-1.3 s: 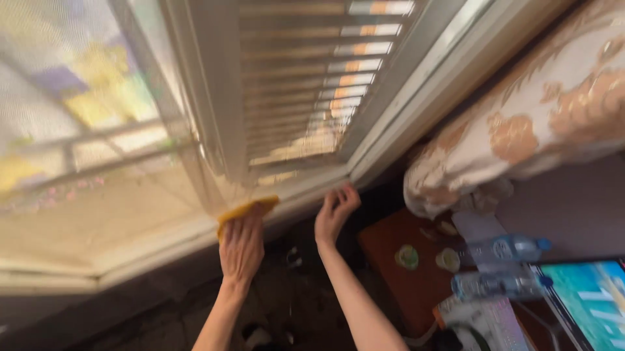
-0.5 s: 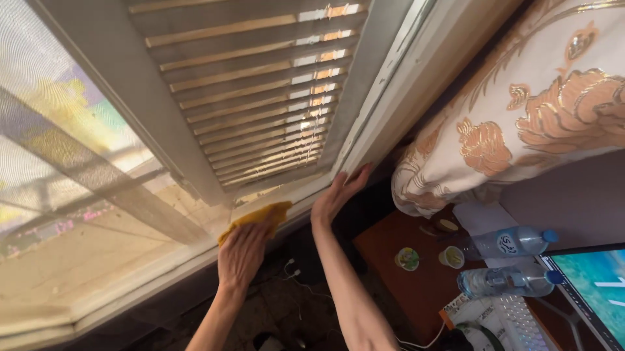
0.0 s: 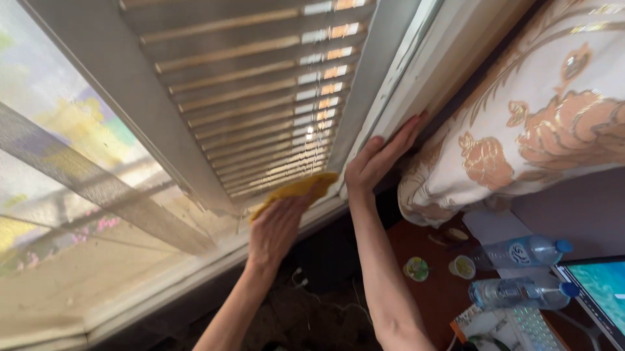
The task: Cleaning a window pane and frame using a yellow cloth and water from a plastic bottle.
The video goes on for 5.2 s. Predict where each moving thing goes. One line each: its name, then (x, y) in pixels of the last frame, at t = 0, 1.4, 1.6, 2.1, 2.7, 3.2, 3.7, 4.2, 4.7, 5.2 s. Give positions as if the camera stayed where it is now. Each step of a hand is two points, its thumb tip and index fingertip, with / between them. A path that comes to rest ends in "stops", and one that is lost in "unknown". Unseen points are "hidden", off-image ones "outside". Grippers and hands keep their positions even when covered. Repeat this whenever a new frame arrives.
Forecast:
yellow cloth: (296, 192) (318, 145) (310, 186) (256, 228) (332, 136) (323, 146) outside outside outside hidden
left hand: (294, 220)/(303, 198) (321, 159)/(332, 133) (310, 211)/(323, 189) (258, 248)/(269, 223) (332, 158)/(356, 127) (337, 162)/(342, 135) outside (427, 36)/outside outside unknown
right hand: (379, 139)/(415, 120) (372, 140)/(407, 122) (373, 142)/(410, 123) (366, 144)/(403, 122) (375, 147)/(409, 128) outside outside outside unknown

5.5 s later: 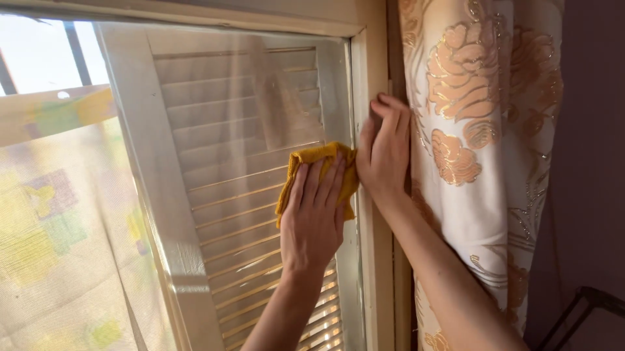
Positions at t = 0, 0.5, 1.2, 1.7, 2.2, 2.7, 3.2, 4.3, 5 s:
yellow cloth: (317, 177) (314, 80) (308, 93) (286, 143) (238, 145) (153, 88) (46, 69) outside outside
left hand: (343, 201)/(338, 160) (345, 107)/(341, 67) (339, 118)/(341, 75) (314, 167)/(305, 121) (277, 172)/(257, 118) (228, 129)/(208, 72) (123, 123)/(71, 54) outside outside
right hand: (369, 118)/(374, 101) (365, 75)/(360, 47) (358, 79)/(361, 49) (354, 83)/(366, 47) (352, 86)/(371, 48) (195, 104)/(186, 49) (13, 114)/outside outside outside

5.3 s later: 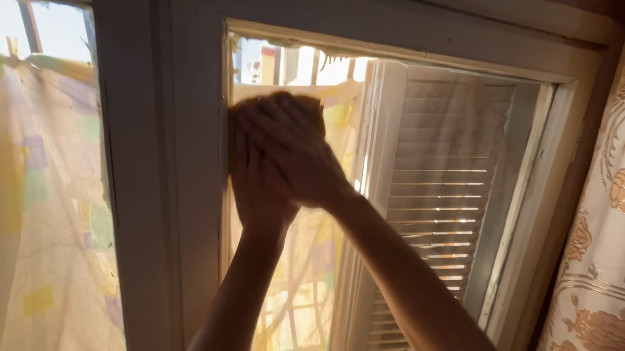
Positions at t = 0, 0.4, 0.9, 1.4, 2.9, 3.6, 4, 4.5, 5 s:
yellow cloth: (276, 124) (314, 260) (333, 191) (361, 271) (480, 173) (443, 345) (450, 260) (397, 317) (355, 249)
left hand: (297, 152)/(258, 117) (324, 283)/(301, 255) (347, 215)/(326, 177) (367, 296)/(359, 265) (481, 196)/(490, 162) outside/(445, 344) (446, 280)/(452, 250) (394, 333)/(394, 307) (361, 273)/(352, 248)
right hand: (259, 150)/(241, 117) (303, 290)/(290, 262) (322, 217)/(318, 175) (352, 294)/(352, 258) (478, 190)/(488, 157) outside/(451, 327) (440, 270)/(456, 241) (385, 338)/(392, 304) (333, 274)/(338, 233)

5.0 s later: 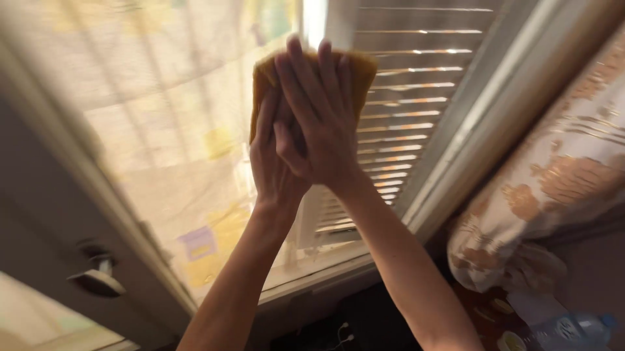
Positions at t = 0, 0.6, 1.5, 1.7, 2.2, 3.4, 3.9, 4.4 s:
yellow cloth: (311, 88) (219, 207) (186, 213) (201, 267) (178, 199) (208, 299) (279, 280) (323, 256)
left hand: (317, 123)/(308, 87) (228, 225)/(199, 201) (197, 238)/(177, 214) (221, 279)/(195, 262) (202, 219)/(167, 199) (206, 326)/(192, 312) (314, 316)/(270, 281) (333, 289)/(320, 259)
right hand: (277, 122)/(285, 58) (189, 242)/(178, 202) (173, 245)/(161, 214) (196, 292)/(182, 268) (159, 232)/(143, 201) (207, 320)/(193, 301) (287, 298)/(277, 280) (301, 277)/(317, 255)

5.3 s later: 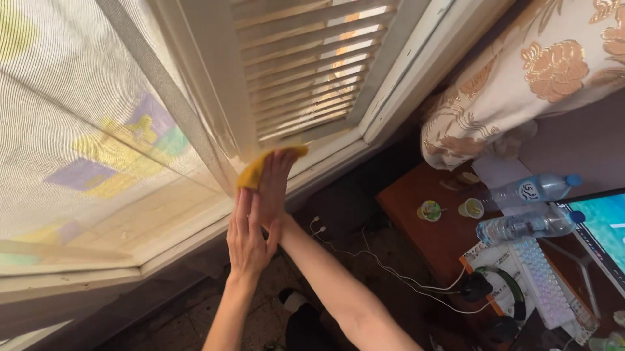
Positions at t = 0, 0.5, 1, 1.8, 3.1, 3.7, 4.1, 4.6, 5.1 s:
yellow cloth: (270, 164) (298, 119) (336, 144) (376, 103) (332, 161) (352, 152) (252, 201) (156, 240) (100, 230)
left hand: (276, 219)/(255, 195) (291, 179)/(287, 154) (329, 189)/(332, 157) (355, 179)/(358, 144) (330, 218)/(327, 177) (337, 223)/(333, 192) (240, 237)/(228, 222) (141, 286)/(150, 267) (120, 278)/(101, 250)
right hand: (244, 187)/(274, 157) (262, 142)/(308, 108) (312, 164)/(337, 147) (322, 226)/(342, 203) (329, 187)/(323, 167) (294, 188)/(317, 172) (255, 200)/(250, 193) (155, 260)/(134, 244) (104, 244)/(60, 241)

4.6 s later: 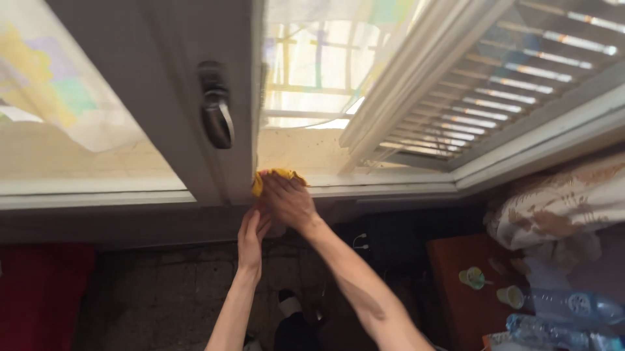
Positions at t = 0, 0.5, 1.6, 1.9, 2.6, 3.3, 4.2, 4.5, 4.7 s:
yellow cloth: (278, 180) (276, 151) (317, 144) (370, 51) (355, 90) outside hidden hidden hidden
left hand: (254, 212)/(258, 201) (279, 192)/(265, 167) (335, 175)/(318, 147) (443, 99)/(414, 29) (404, 132)/(381, 82) outside unknown
right hand: (269, 196)/(263, 176) (269, 163)/(253, 147) (293, 162)/(309, 136) (341, 126)/(325, 119) (340, 37)/(350, 16) outside unknown

